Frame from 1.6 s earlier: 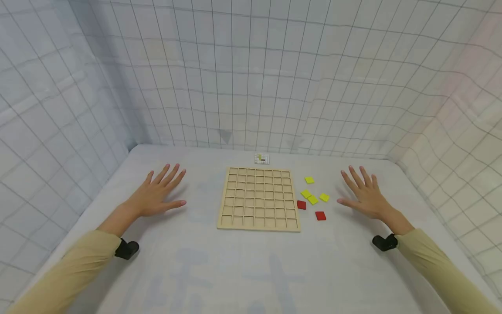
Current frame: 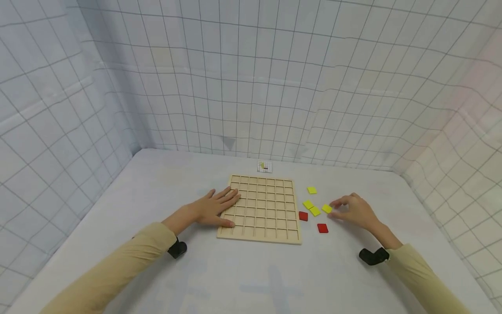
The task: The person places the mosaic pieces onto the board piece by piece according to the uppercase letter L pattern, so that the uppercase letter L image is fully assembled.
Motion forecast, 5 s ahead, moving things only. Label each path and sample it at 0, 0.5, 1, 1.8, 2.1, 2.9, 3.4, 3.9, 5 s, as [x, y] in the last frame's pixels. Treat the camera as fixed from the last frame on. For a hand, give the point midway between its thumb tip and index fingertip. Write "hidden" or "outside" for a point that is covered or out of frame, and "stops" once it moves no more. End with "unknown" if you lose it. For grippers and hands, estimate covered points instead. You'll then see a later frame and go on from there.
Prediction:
yellow square tile: [327, 208] [326, 208] [322, 200] [288, 187] [276, 184] [253, 186] stops
right hand: [322, 210] [321, 209] [316, 202] [281, 188] [269, 185] [246, 186] [245, 186] [246, 186] [301, 182]

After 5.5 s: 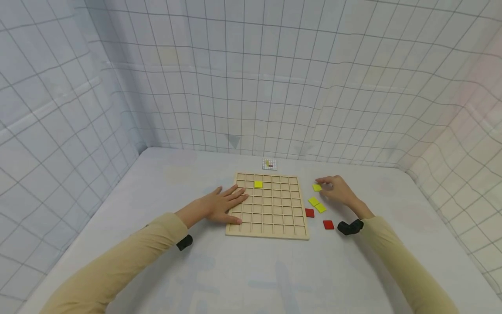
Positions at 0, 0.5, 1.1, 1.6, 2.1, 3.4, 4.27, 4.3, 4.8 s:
yellow square tile: [317, 188] [317, 188] [313, 188] [295, 187] [271, 188] [258, 191] stops
right hand: [310, 186] [312, 189] [307, 190] [289, 188] [266, 190] [252, 190] [287, 180] [289, 181] [303, 192]

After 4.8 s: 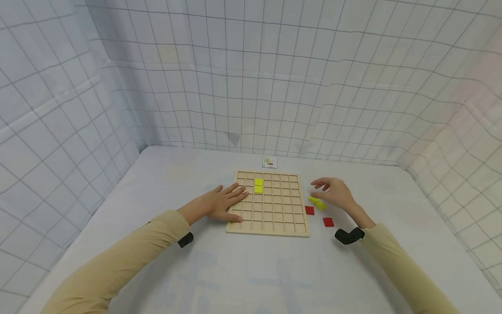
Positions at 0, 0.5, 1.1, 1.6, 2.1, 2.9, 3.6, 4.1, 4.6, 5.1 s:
yellow square tile: [314, 200] [314, 200] [313, 198] [311, 198] [301, 191] [268, 190] [258, 197] stops
right hand: [303, 190] [303, 198] [304, 198] [302, 199] [293, 193] [261, 191] [250, 197] [255, 194] [283, 186] [306, 193]

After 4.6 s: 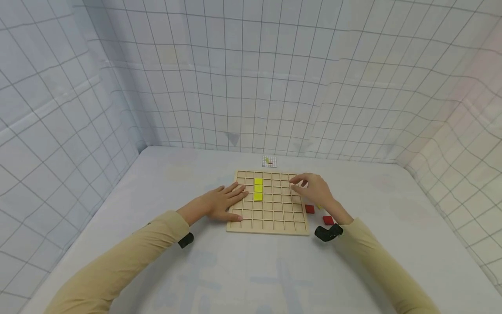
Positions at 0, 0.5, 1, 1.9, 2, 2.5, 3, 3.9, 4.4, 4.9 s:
yellow square tile: [319, 207] [319, 207] [320, 203] [320, 203] [319, 203] [313, 199] [287, 198] [259, 204] stops
right hand: [283, 185] [306, 191] [313, 202] [313, 205] [313, 205] [307, 201] [282, 199] [252, 204] [251, 205] [264, 197]

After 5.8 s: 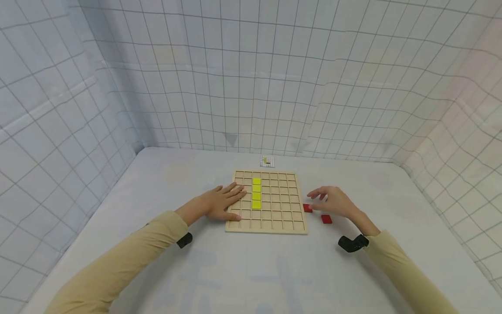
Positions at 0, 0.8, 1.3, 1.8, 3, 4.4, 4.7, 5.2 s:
red square tile: [307, 208] [308, 208] [303, 199] [282, 193] [266, 206] stops
right hand: [300, 202] [301, 209] [296, 201] [275, 195] [259, 206] [316, 215] [321, 221] [320, 221]

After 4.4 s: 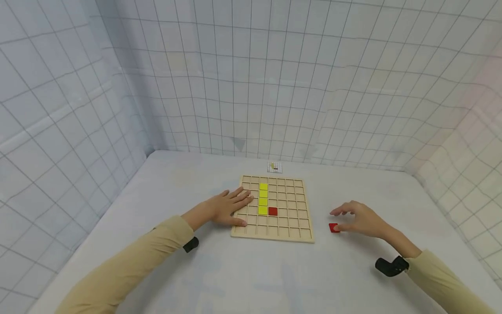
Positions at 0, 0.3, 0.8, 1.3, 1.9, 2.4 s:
red square tile: [334, 228] [334, 228] [334, 228] [332, 226] [314, 214] hidden
right hand: [323, 222] [328, 229] [328, 228] [326, 228] [308, 216] unknown

